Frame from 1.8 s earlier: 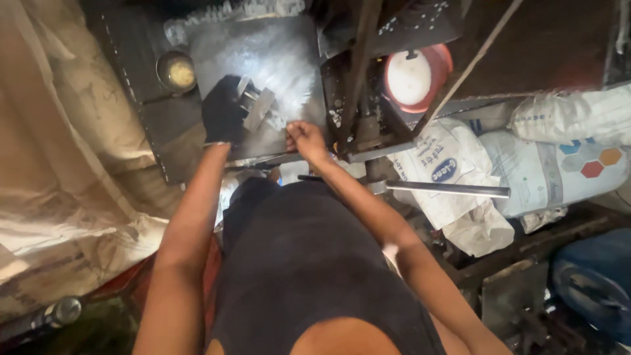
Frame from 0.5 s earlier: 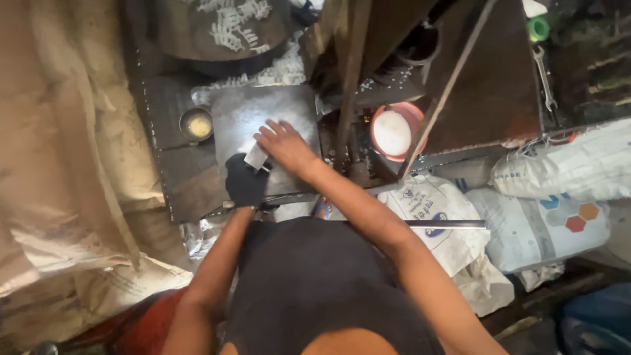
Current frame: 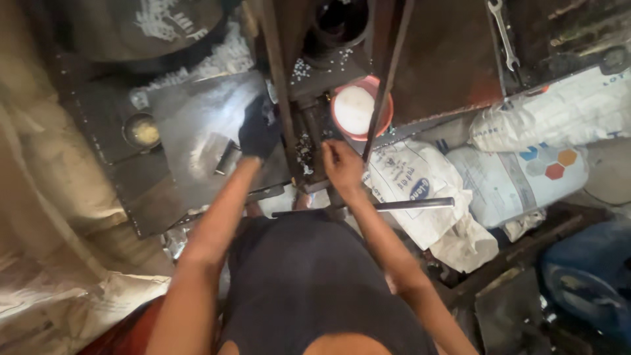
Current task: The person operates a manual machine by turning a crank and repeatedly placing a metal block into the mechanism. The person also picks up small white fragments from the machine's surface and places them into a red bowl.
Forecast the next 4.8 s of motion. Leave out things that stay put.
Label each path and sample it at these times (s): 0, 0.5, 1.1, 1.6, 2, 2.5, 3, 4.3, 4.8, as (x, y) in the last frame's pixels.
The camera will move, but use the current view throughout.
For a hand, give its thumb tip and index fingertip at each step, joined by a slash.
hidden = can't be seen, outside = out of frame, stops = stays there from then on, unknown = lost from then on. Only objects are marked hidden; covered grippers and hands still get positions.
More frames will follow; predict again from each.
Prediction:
steel mold block with guide pins: (215, 155) (215, 155) (218, 148) (227, 138) (267, 88) (281, 85) stops
flat steel mold plate: (268, 110) (265, 127) (250, 149) (241, 141) (270, 96) hidden hidden hidden hidden
left hand: (275, 116)/(260, 100) (267, 137)/(258, 128) (214, 157)/(207, 144) (240, 159)/(217, 132) (270, 105)/(255, 75) (280, 94)/(268, 77) (262, 103)/(265, 102) (283, 234)/(279, 231) (307, 150)/(307, 143)
right hand: (325, 143)/(327, 140) (315, 157)/(315, 153) (241, 155)/(255, 141) (304, 170)/(302, 162) (329, 144)/(332, 139) (325, 143)/(328, 139) (335, 158)/(337, 156) (445, 164)/(432, 169) (479, 137)/(478, 135)

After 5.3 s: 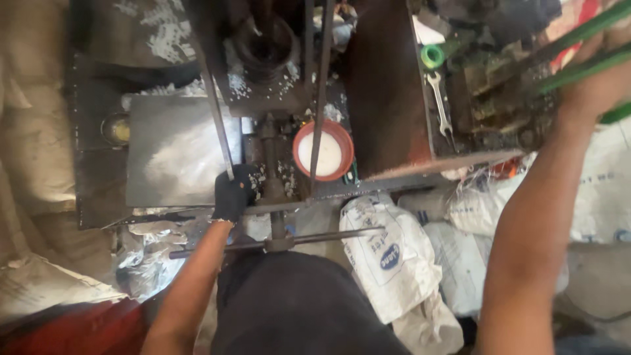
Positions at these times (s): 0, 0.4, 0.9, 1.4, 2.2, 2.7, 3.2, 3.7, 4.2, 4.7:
steel crank bar handle: (279, 244) (279, 244) (279, 244) (279, 244) (281, 244) (288, 242) (285, 249) (290, 252) (285, 248) (285, 248)
left hand: (246, 173)/(254, 171) (246, 171)/(255, 168) (248, 169)/(255, 168) (247, 168)/(257, 168) (212, 259)/(204, 254) (213, 255)/(205, 254) (219, 250)/(215, 249) (214, 199)/(223, 198) (208, 193)/(214, 194) (251, 139)/(249, 131)

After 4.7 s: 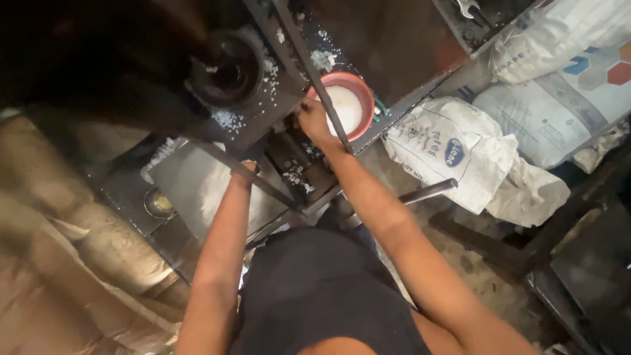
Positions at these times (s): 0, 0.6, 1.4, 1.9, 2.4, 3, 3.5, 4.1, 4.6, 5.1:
steel mold block with guide pins: hidden (216, 160) (202, 199) (198, 201) (198, 201) (206, 205) (228, 207) (236, 199) (204, 199) (203, 202)
flat steel mold plate: hidden (229, 166) (222, 200) (235, 194) hidden hidden hidden hidden hidden hidden
left hand: (262, 136)/(256, 129) (225, 173)/(202, 159) (211, 245)/(211, 237) (243, 201)/(228, 189) (246, 139)/(245, 132) (227, 222)/(196, 183) (217, 189)/(228, 183) (250, 204)/(234, 174) (204, 197)/(192, 176) (185, 189)/(191, 184)
right hand: (294, 106)/(290, 104) (301, 120)/(301, 115) (220, 220)/(227, 179) (251, 220)/(248, 204) (302, 166)/(304, 161) (308, 168)/(311, 163) (313, 166)/(316, 161) (307, 170)/(310, 164) (273, 197)/(272, 190) (227, 198)/(228, 198)

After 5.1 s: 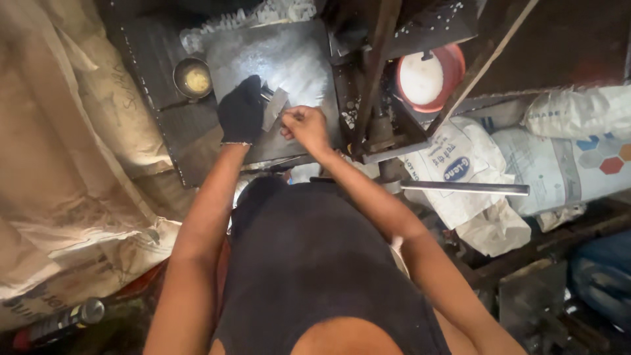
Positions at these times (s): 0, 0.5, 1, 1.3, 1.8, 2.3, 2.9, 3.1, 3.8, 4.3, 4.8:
steel mold block with guide pins: (272, 106) (264, 107) (278, 111) (265, 115) (271, 109) (271, 109) (271, 109) (271, 109) (273, 98) (326, 37) (343, 39)
flat steel mold plate: hidden hidden hidden hidden hidden hidden (300, 116) (299, 119) (286, 103) (331, 48) hidden
white molded plastic piece: (284, 116) (291, 127) hidden hidden hidden hidden hidden hidden hidden hidden hidden
left hand: (254, 82)/(257, 81) (237, 88)/(244, 87) (286, 141)/(254, 107) (282, 129)/(255, 107) (297, 148)/(298, 144) (339, 59)/(336, 52) (293, 141)/(285, 126) (256, 143)/(248, 133) (282, 120)/(263, 94) (330, 61)/(314, 28) (347, 53)/(337, 30)
right hand: (284, 114)/(283, 114) (302, 133)/(300, 135) (280, 39)/(276, 12) (281, 104)/(267, 94) (331, 144)/(331, 138) (397, 112)/(400, 109) (322, 147)/(326, 124) (291, 125)/(311, 96) (337, 142)/(335, 135) (388, 112)/(391, 108) (387, 115)/(390, 112)

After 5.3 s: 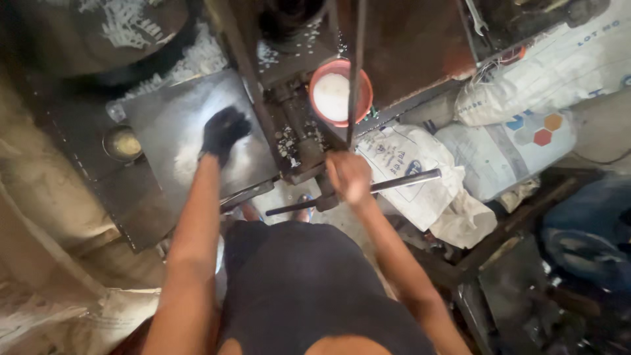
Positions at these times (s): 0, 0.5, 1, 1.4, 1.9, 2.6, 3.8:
left hand: (229, 117)/(233, 110) (247, 206)/(246, 203) (280, 231)/(268, 224) (284, 234)/(266, 208) (286, 169)/(277, 155) (287, 139)/(291, 135) (289, 135)/(293, 134)
right hand: (329, 162)/(331, 157) (330, 178)/(326, 187) (451, 140)/(444, 140) (421, 134)/(428, 141) (414, 130)/(415, 133) outside outside

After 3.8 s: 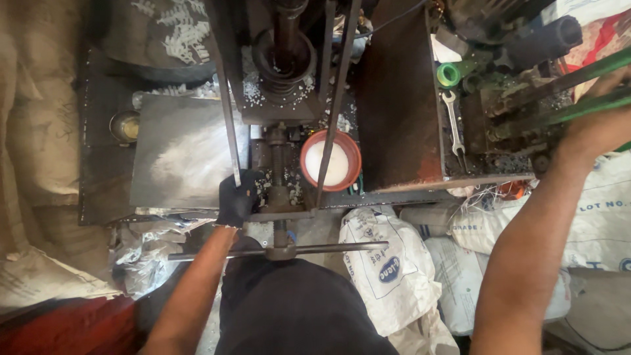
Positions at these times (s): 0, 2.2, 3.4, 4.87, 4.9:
right hand: (619, 76)/(614, 80) (338, 154)/(341, 152) (346, 142)/(344, 150) outside outside/(330, 2)

